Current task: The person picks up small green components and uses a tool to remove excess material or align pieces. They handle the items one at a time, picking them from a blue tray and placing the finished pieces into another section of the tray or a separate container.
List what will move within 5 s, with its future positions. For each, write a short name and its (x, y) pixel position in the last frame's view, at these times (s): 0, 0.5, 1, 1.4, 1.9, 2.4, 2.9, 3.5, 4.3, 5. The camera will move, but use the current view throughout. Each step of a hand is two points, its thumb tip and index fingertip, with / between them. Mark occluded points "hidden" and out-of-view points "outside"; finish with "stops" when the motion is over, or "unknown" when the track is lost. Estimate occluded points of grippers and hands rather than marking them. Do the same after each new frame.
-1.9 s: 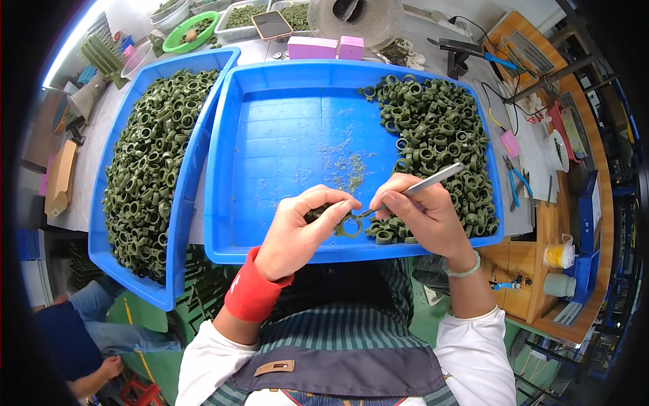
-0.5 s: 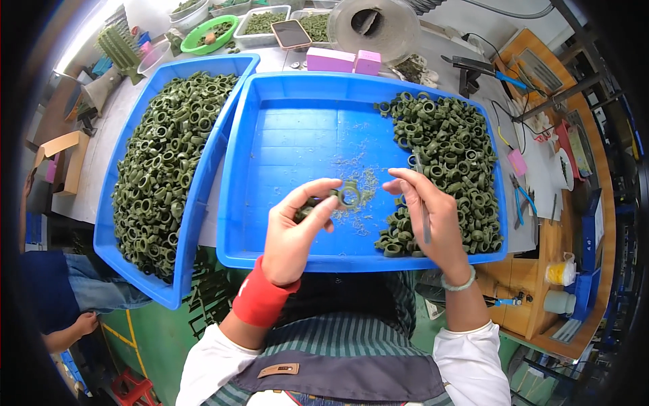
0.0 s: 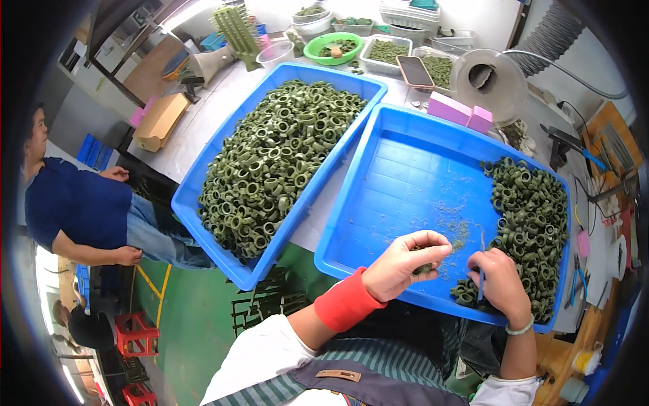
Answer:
metal scalpel: (482, 269) (502, 239) (494, 247) (483, 230) (490, 229) (505, 223) (509, 230) (502, 246) (480, 237) (503, 235)
handful of green plastic rings: (424, 268) (427, 249) (433, 257) (418, 245) (422, 249) (414, 244) (417, 242) (412, 230) (417, 241) (417, 245)
green plastic ring: hidden (462, 238) (466, 256) (453, 232) (457, 233) (450, 245) (448, 254) (449, 231) (450, 246) (440, 264)
left hand: (444, 250)/(447, 248) (451, 244)/(455, 235) (458, 263)/(462, 248) (443, 241)/(446, 238) (448, 243)/(450, 242) (438, 239)/(440, 238) (443, 238)/(446, 241) (439, 224)/(441, 219) (444, 237)/(447, 233) (444, 244)/(447, 248)
right hand: (472, 276)/(475, 269) (474, 246)/(480, 234) (471, 265)/(478, 255) (458, 245)/(465, 232) (463, 237)/(470, 230) (506, 213)/(486, 203) (504, 225)/(486, 240) (477, 243)/(476, 240) (457, 247)/(458, 232) (490, 237)/(479, 240)

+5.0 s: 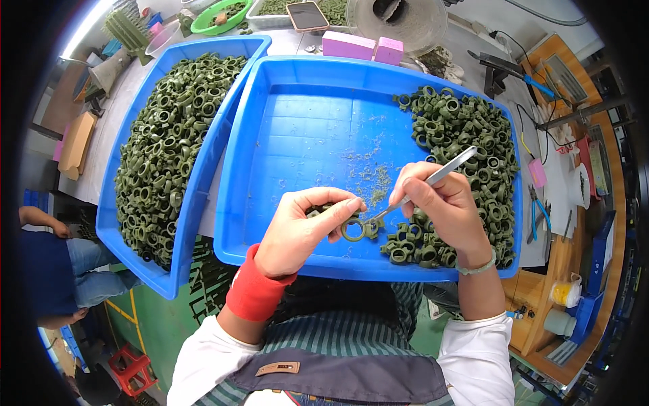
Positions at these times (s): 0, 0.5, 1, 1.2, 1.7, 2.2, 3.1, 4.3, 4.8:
metal scalpel: (426, 183) (424, 193) (398, 188) (398, 187) (404, 179) (394, 181) (394, 187) (392, 192) (395, 184)
handful of green plastic rings: (319, 211) (314, 205) (308, 202) (310, 203) (310, 205) (309, 204) (307, 201) (308, 209) (316, 209)
green plastic ring: (354, 228) (351, 214) (359, 192) (361, 191) (364, 187) (358, 190) (357, 193) (342, 176) hidden
green plastic ring: (373, 228) (373, 228) (373, 228) (373, 228) (373, 228) (373, 228) (373, 228) (373, 228) (371, 203)
left hand: (352, 203)/(360, 207) (347, 196)/(351, 193) (342, 192)/(344, 176) (343, 195)/(344, 174) (345, 198)/(343, 178) (344, 200)/(344, 184) (342, 197)/(344, 178) (319, 179)/(328, 175) (339, 195)/(337, 193)
right hand: (407, 188)/(394, 193) (402, 192)/(386, 198) (368, 207)/(370, 189) (368, 204)/(369, 184) (376, 188)/(374, 177) (364, 204)/(364, 183) (370, 208)/(363, 188) (376, 210)/(370, 197) (376, 203)/(371, 187)

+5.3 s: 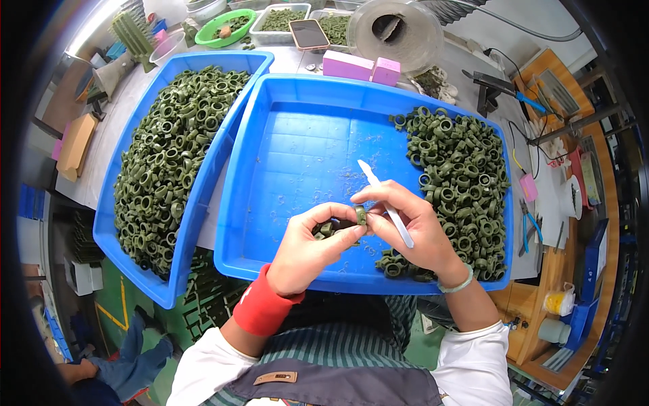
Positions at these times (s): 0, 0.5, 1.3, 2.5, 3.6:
metal scalpel: (387, 204) (397, 203) (433, 193) (398, 197) (403, 198)
handful of green plastic rings: (327, 229) (327, 226) (317, 230) (323, 229) (289, 198)
green plastic ring: (361, 216) (369, 206) (357, 216) (356, 203) (321, 179)
left hand: (361, 233)/(361, 220) (358, 222)/(356, 213) (337, 216)/(337, 214) (345, 210)/(342, 207) (316, 188)/(314, 170)
right hand: (369, 219)/(360, 202) (375, 213)/(372, 201) (416, 193)/(403, 201) (370, 207)/(367, 190) (383, 199)/(372, 192)

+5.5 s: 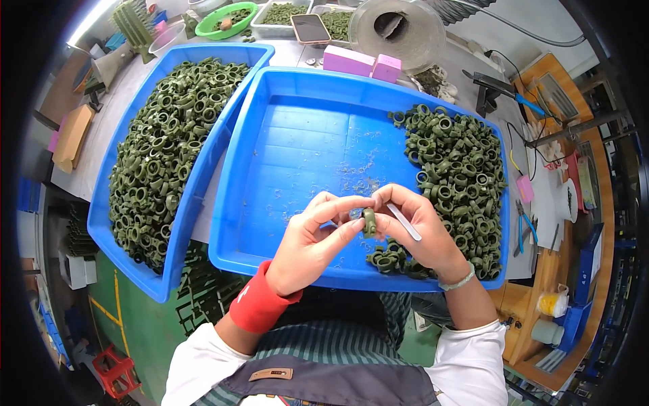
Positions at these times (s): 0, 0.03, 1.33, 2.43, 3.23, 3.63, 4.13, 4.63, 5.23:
metal scalpel: (398, 214) (397, 215) (412, 194) (396, 241) (395, 207) (409, 204) (389, 199) stops
green plastic ring: (369, 222) (367, 223) (351, 203) (347, 201) (353, 213) (348, 202) (354, 215) (355, 222) (356, 210)
left hand: (356, 225)/(364, 205) (357, 227)/(364, 207) (341, 216)/(344, 197) (329, 199)/(334, 190) (338, 202)/(352, 192) (332, 200)/(342, 189) (348, 209)/(348, 195) (342, 209)/(349, 201) (339, 197)/(353, 199)
right hand: (372, 220)/(373, 211) (372, 220)/(371, 212) (409, 181)/(381, 170) (363, 242)/(371, 224) (368, 220)/(367, 202) (383, 223)/(384, 206) (364, 223)/(365, 203) (375, 219)/(370, 205) (362, 220)/(365, 202)

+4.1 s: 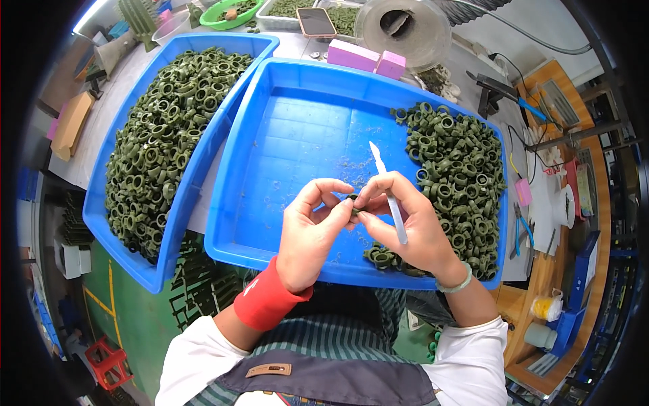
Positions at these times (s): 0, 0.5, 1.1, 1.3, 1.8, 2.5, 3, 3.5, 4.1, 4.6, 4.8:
metal scalpel: (390, 194) (394, 194) (392, 194) (393, 194) (396, 194) (392, 196) (407, 201) (406, 256) (405, 206) hidden hidden
left hand: (348, 202)/(349, 189) (342, 203)/(349, 195) (339, 191)/(353, 193) (341, 195)/(355, 197) (338, 196)/(354, 199) (345, 208)/(355, 200) (347, 222)/(352, 207) (356, 204)/(361, 201) (387, 225)/(377, 223) (404, 210)/(397, 210) (404, 218)/(397, 205)
right hand: (364, 218)/(365, 197) (375, 214)/(371, 200) (362, 214)/(366, 197) (368, 214)/(368, 201) (374, 213)/(367, 199) (373, 216)/(367, 202) (391, 210)/(387, 207) (398, 252)/(393, 246) (392, 223)/(388, 210) (409, 202)/(400, 188) (408, 202)/(404, 186)

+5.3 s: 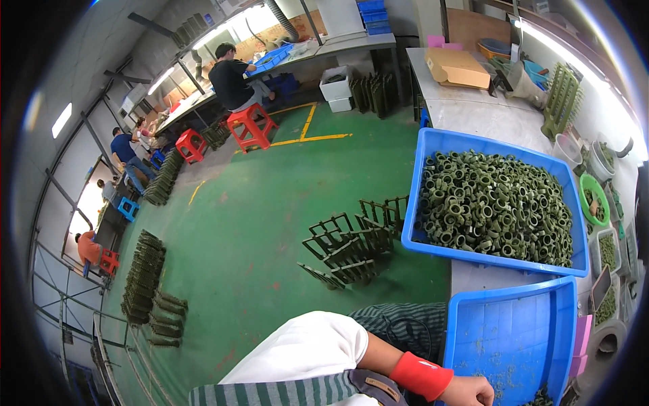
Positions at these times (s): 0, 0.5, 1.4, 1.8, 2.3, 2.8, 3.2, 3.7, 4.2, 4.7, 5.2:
green plastic ring: hidden hidden hidden hidden hidden hidden hidden outside (489, 402) outside (493, 402)
left hand: outside (487, 402)/(487, 398) (482, 405)/outside (480, 405)/(483, 401) (487, 396)/(480, 400) (488, 398)/(480, 402) (497, 385)/(494, 393) outside (482, 403)/(493, 399) (480, 403)/(489, 402) (489, 397)/(499, 396)

